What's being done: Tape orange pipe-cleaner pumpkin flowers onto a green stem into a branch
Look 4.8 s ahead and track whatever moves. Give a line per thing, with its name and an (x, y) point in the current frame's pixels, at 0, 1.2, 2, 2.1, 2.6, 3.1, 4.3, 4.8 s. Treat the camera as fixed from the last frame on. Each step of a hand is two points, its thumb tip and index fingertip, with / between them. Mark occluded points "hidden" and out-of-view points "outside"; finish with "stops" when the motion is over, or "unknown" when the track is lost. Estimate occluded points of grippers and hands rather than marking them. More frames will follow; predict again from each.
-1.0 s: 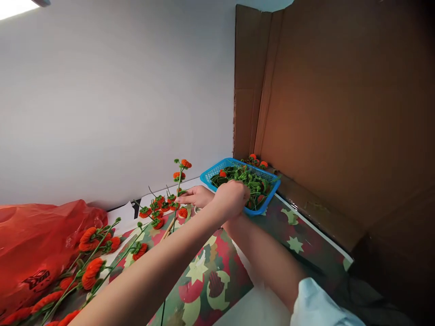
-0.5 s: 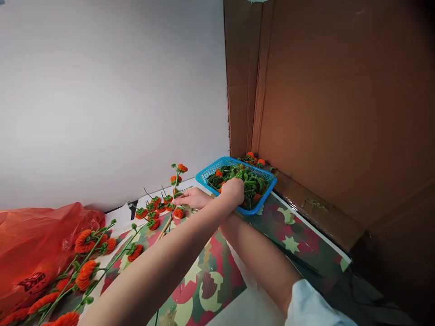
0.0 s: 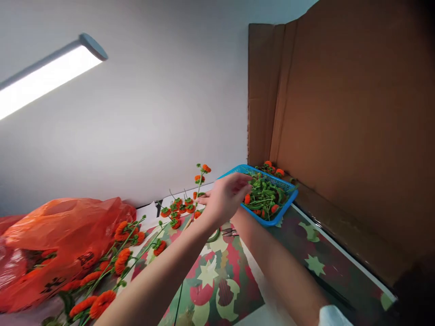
green stem with orange flowers: (197, 197) (188, 198) (188, 201) (190, 201) (191, 202) (188, 202) stops
small green pipe-cleaner leaf: hidden (184, 197) (189, 197) (191, 197) (193, 194) (191, 195) (191, 196) (187, 192)
left hand: (246, 187)/(249, 181) (188, 206)/(183, 204) (186, 206)/(172, 212) (188, 206)/(173, 213) (191, 205)/(191, 206) (191, 205)/(191, 216) (189, 206)/(190, 217) (185, 204)/(188, 210)
right hand: (189, 189)/(187, 186) (185, 201)/(188, 204) (187, 202)/(184, 202) (189, 204)/(184, 204) (190, 202)/(188, 200) (186, 206)/(186, 203) (188, 206)/(190, 207) (183, 205)/(187, 201)

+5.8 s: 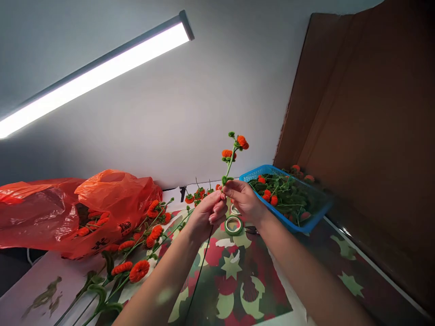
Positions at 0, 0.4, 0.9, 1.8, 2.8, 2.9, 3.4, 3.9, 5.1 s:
green stem with orange flowers: (224, 187) (217, 190) (216, 195) (215, 200) (218, 194) (218, 194) (222, 196) (219, 197) (219, 199)
small green pipe-cleaner leaf: (226, 180) (220, 189) (220, 191) (218, 196) (220, 188) (220, 188) (223, 191) (217, 189) (219, 191)
left hand: (222, 191)/(224, 203) (211, 192)/(220, 185) (211, 194)/(213, 193) (212, 199)/(211, 203) (223, 201)/(223, 204) (221, 200)/(221, 205) (221, 203)/(221, 210) (224, 204)/(225, 212) (221, 204)/(223, 209)
right hand: (222, 190)/(222, 191) (212, 197)/(217, 202) (212, 199)/(216, 202) (208, 207)/(218, 210) (213, 194)/(218, 198) (213, 194)/(218, 199) (222, 199)/(221, 204) (219, 197)/(220, 199) (220, 200)/(221, 203)

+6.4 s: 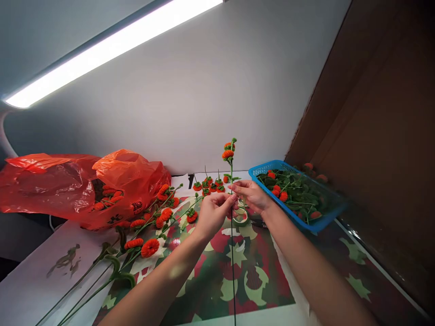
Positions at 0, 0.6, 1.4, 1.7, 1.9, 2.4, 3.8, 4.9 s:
left hand: (239, 195)/(238, 207) (239, 197)/(236, 206) (237, 197)/(235, 206) (237, 199)/(240, 203) (236, 199)/(241, 205) (201, 194)/(206, 198) (230, 195)/(228, 194) (228, 188)/(229, 190)
right hand: (231, 186)/(233, 188) (230, 187)/(231, 191) (230, 190)/(232, 193) (237, 191)/(236, 195) (234, 192)/(234, 197) (232, 192)/(234, 194) (228, 189)/(231, 192) (224, 193)/(228, 198)

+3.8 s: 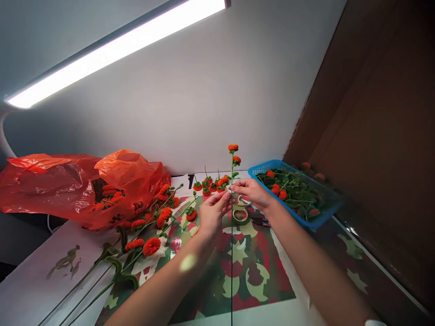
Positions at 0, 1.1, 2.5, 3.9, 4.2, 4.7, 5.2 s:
green stem with orange flowers: (232, 188) (229, 187) (224, 189) (221, 186) (231, 186) (232, 183) (233, 182)
small green pipe-cleaner leaf: (235, 175) (231, 178) (226, 180) (222, 180) (230, 174) (232, 172) (233, 170)
left hand: (231, 194)/(228, 193) (229, 187)/(230, 189) (223, 187)/(230, 188) (222, 185)/(226, 186) (213, 191)/(217, 197) (222, 193)/(218, 200) (234, 186)/(233, 191)
right hand: (229, 187)/(231, 191) (225, 191)/(228, 197) (226, 197)/(221, 197) (223, 195)/(221, 197) (229, 186)/(229, 188) (233, 185)/(233, 188) (232, 182)/(232, 186)

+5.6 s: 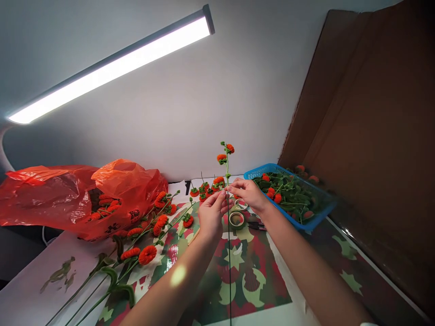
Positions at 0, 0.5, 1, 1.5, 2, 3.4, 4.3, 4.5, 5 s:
small green pipe-cleaner leaf: (228, 176) (226, 176) (227, 175) (228, 174) (226, 175) (236, 175) (229, 166) (231, 168) (231, 164)
orange pipe-cleaner pumpkin flower: (219, 181) (218, 180) (220, 178) (221, 178) (219, 180) (232, 179) (235, 173) (239, 178) (233, 170)
left hand: (228, 191)/(226, 191) (228, 191)/(226, 192) (230, 194)/(227, 191) (229, 193)/(226, 191) (231, 193)/(227, 192) (232, 193)/(216, 198) (227, 186)/(228, 198) (230, 191)/(228, 204) (232, 190)/(231, 195)
right hand: (226, 187)/(226, 191) (223, 188)/(225, 193) (224, 186)/(226, 191) (225, 186)/(226, 190) (224, 187)/(224, 192) (231, 191)/(231, 195) (227, 186)/(226, 188) (231, 192)/(230, 194) (227, 184)/(231, 183)

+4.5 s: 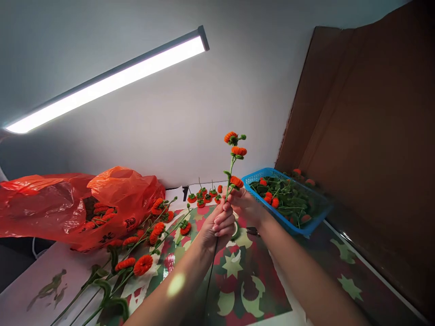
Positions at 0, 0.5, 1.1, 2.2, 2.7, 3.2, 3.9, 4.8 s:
small green pipe-cleaner leaf: (228, 174) (227, 169) (235, 172) (237, 176) (235, 174) (229, 169) (229, 169) (238, 175)
orange pipe-cleaner pumpkin flower: (236, 183) (230, 176) (227, 177) (231, 175) (227, 175) (235, 176) (230, 175) (233, 178)
left hand: (227, 197)/(225, 210) (229, 196)/(228, 200) (228, 196)/(230, 202) (224, 197)/(224, 204) (226, 197)/(224, 203) (229, 198)/(228, 202) (225, 199)/(226, 207) (226, 199)/(224, 204)
right hand: (228, 198)/(227, 200) (224, 190)/(228, 189) (225, 190)/(229, 194) (227, 193)/(225, 201) (221, 192)/(222, 196) (222, 190)/(227, 194) (224, 196)/(227, 200) (222, 195)/(226, 197)

